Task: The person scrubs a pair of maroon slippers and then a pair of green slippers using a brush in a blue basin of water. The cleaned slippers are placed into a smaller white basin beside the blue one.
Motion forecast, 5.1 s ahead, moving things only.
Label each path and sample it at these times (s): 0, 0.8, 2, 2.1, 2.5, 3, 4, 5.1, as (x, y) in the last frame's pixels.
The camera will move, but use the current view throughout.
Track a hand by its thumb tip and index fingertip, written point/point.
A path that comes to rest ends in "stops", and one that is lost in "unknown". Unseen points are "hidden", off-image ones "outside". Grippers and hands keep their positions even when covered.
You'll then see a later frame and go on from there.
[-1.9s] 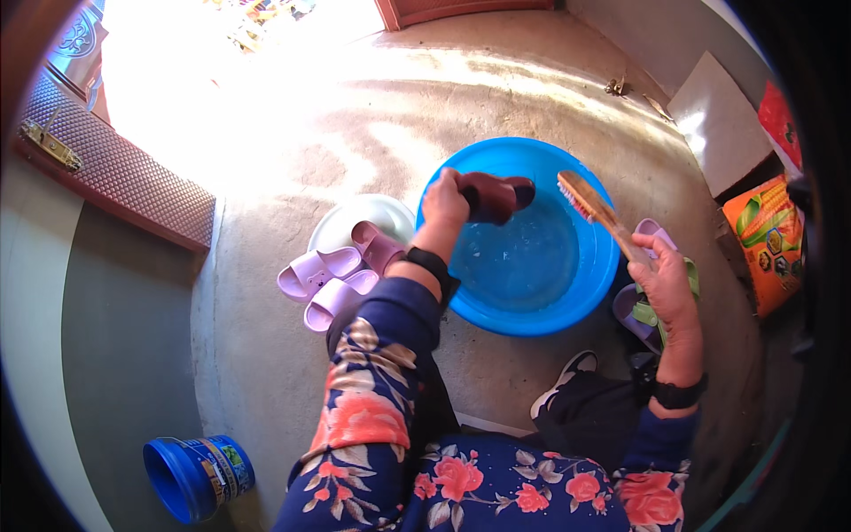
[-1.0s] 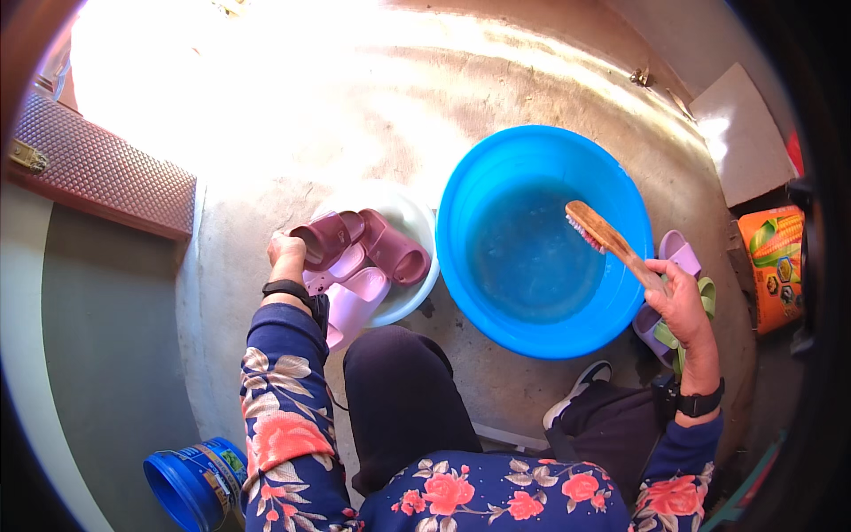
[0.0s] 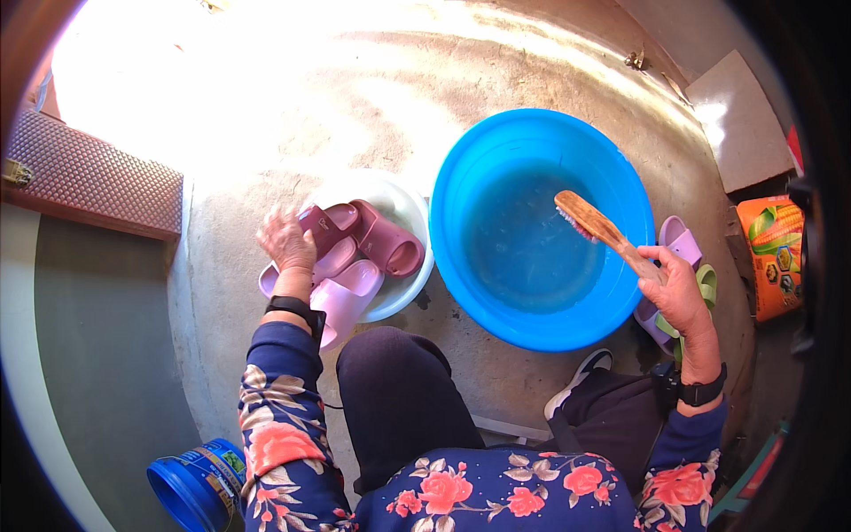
maroon slipper: (324, 226) (351, 268) (351, 268) (351, 268) (351, 268) (351, 268) (336, 208) (331, 216)
maroon slipper: (387, 238) (387, 238) (520, 180) (533, 194) (540, 268) (550, 241) (550, 241) (572, 219)
wooden scrub brush: (605, 231) (601, 237) (632, 239) (633, 241) (658, 250) (631, 244) (588, 244) (646, 263)
left hand: (311, 233)/(293, 209) (377, 228)/(379, 232) (424, 143)/(431, 143) (452, 157)/(457, 154) (547, 243)/(540, 240) (346, 168)/(327, 162) (300, 210)/(291, 200) (517, 220)/(510, 187)
right hand: (644, 285)/(638, 256) (644, 290)/(640, 259) (654, 291)/(655, 262) (655, 292)/(656, 264) (678, 302)/(682, 276) (663, 298)/(664, 270) (629, 290)/(625, 262) (666, 312)/(667, 286)

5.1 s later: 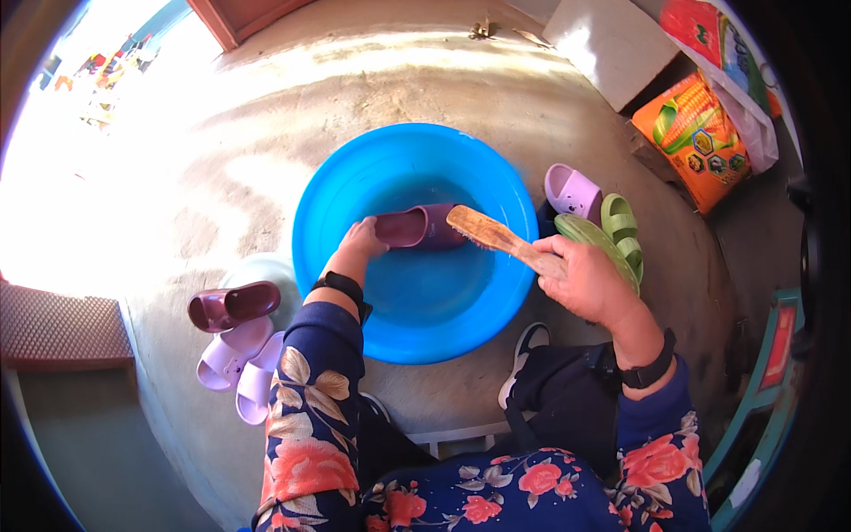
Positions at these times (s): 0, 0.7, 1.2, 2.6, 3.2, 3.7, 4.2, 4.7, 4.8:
maroon slipper: (422, 227) (418, 227) (422, 231) (424, 293) (416, 290) stops
wooden scrub brush: (503, 239) (536, 251) (539, 248) (523, 259) (433, 287) (432, 294) (430, 292) (430, 288) (425, 293)
left hand: (386, 245)/(371, 216) (366, 245)/(347, 228) (371, 251)/(365, 253) (396, 293)/(395, 291) (430, 311)/(414, 307) (438, 314)/(415, 308) (429, 316)/(415, 307) (425, 312)/(410, 305) (423, 311)/(410, 306)
right hand: (547, 279)/(539, 251) (573, 296)/(568, 266) (574, 291)/(569, 261) (552, 294)/(547, 269) (442, 311)/(448, 296) (448, 318)/(450, 302) (445, 315)/(450, 301) (440, 314)/(446, 298) (438, 321)/(443, 303)

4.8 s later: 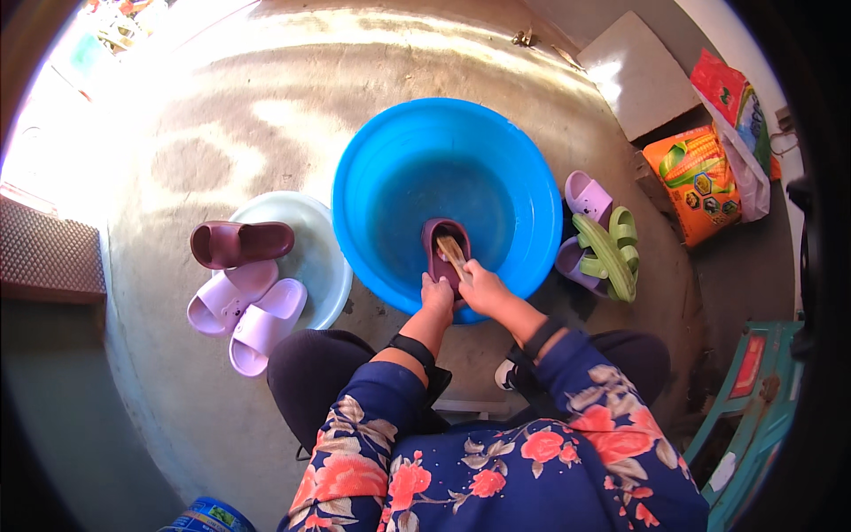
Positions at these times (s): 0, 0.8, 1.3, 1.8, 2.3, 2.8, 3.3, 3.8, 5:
maroon slipper: (445, 255) (449, 247) (451, 242) (447, 245) (446, 248) (457, 248) (436, 239) (437, 235) (448, 238)
wooden scrub brush: (455, 258) (468, 255) (472, 271) (471, 275) (456, 246) (459, 282) (462, 271) (468, 279) (468, 268)
left hand: (444, 277)/(428, 272) (452, 274)/(429, 259) (457, 272)/(441, 270) (446, 273)/(436, 272) (444, 273)/(443, 273) (437, 266)/(447, 263) (441, 273)/(421, 260) (442, 277)/(421, 263) (454, 275)/(432, 260)
right hand: (464, 285)/(469, 271) (473, 275)/(480, 264) (484, 302)/(487, 294) (482, 311)/(488, 295) (459, 266)/(461, 249) (482, 329)/(482, 304) (481, 309)/(482, 287) (481, 319)/(485, 296) (487, 308)/(490, 284)

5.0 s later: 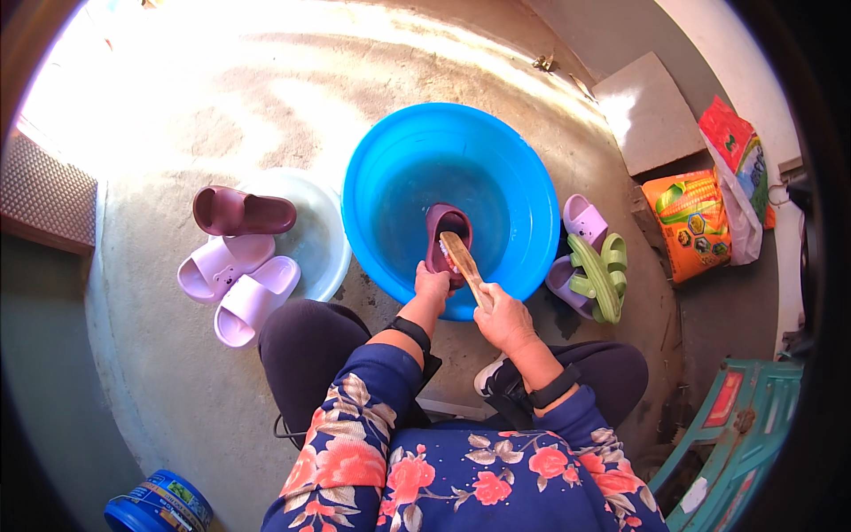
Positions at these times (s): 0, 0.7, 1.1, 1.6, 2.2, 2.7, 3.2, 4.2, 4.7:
maroon slipper: (447, 239) (453, 255) (453, 255) (455, 252) (448, 243) (433, 255) (427, 243) stops
wooden scrub brush: (465, 267) (466, 254) (473, 268) (471, 277) (461, 272) (464, 248) (462, 249) (466, 235) (466, 242)
left hand: (448, 275)/(428, 259) (452, 282)/(433, 270) (452, 283)/(430, 265) (452, 282)/(429, 260) (444, 262)/(427, 224) (411, 273)/(408, 241) (396, 265)/(394, 234) stops
right hand: (480, 309)/(484, 286) (464, 274)/(470, 258) (477, 295)/(483, 280) (475, 310)/(481, 292) (466, 304)/(470, 284) (484, 278)/(484, 262) (468, 273)/(471, 261) stops

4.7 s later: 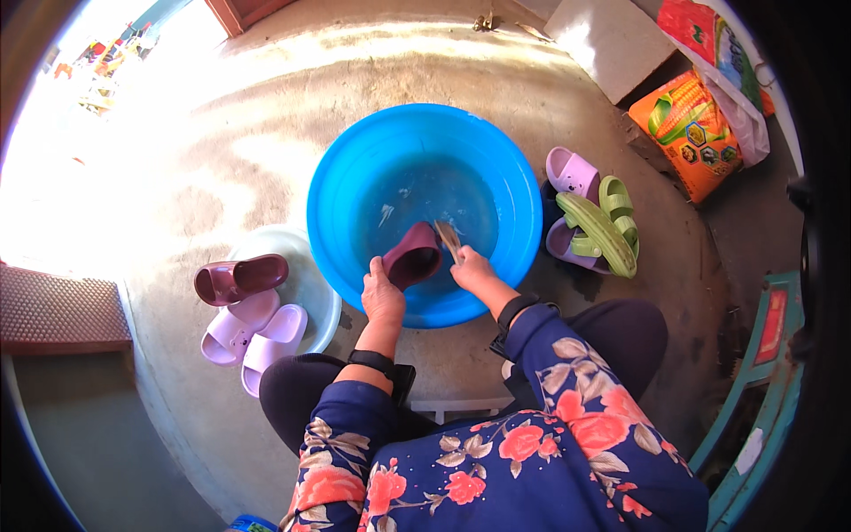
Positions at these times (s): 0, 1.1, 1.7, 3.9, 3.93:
wooden scrub brush: (449, 239) (457, 236) (452, 246) (456, 196) (457, 208)
right hand: (455, 265)/(460, 252) (467, 263)/(470, 247) (472, 274)/(472, 262) (469, 210)/(472, 196) (466, 230)/(470, 218)

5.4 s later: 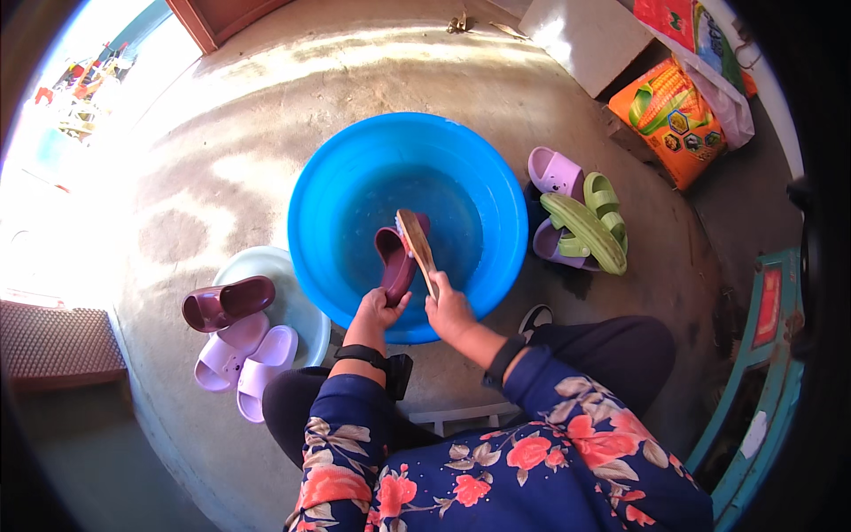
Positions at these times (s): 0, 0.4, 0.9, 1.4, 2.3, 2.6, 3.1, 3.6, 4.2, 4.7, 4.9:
maroon slipper: (398, 258) (398, 258) (408, 257) (422, 243) (422, 249) (415, 250) (394, 259) (399, 261) (394, 253) (402, 251) (396, 256)
wooden scrub brush: (419, 249) (423, 250) (458, 232) (457, 225) (455, 212) (455, 212) (466, 234) (456, 243) (411, 283) (423, 283) (418, 276)
left hand: (387, 286)/(393, 282) (388, 287)/(394, 283) (390, 289)/(381, 279) (385, 283)/(376, 264) (367, 264)/(360, 265) (369, 264)/(354, 266) (367, 270)/(349, 283) (389, 278)/(365, 273) (379, 271)/(366, 275) (403, 276)/(394, 270) (409, 274)/(389, 274)
right hand: (428, 296)/(433, 275) (441, 297)/(443, 273) (467, 254)/(469, 241) (476, 212)/(479, 215) (481, 245)/(489, 244) (473, 244)/(480, 242) (474, 259)/(483, 246) (466, 266)/(470, 255) (437, 315)/(440, 292) (436, 308)/(438, 303) (433, 302)/(437, 293)

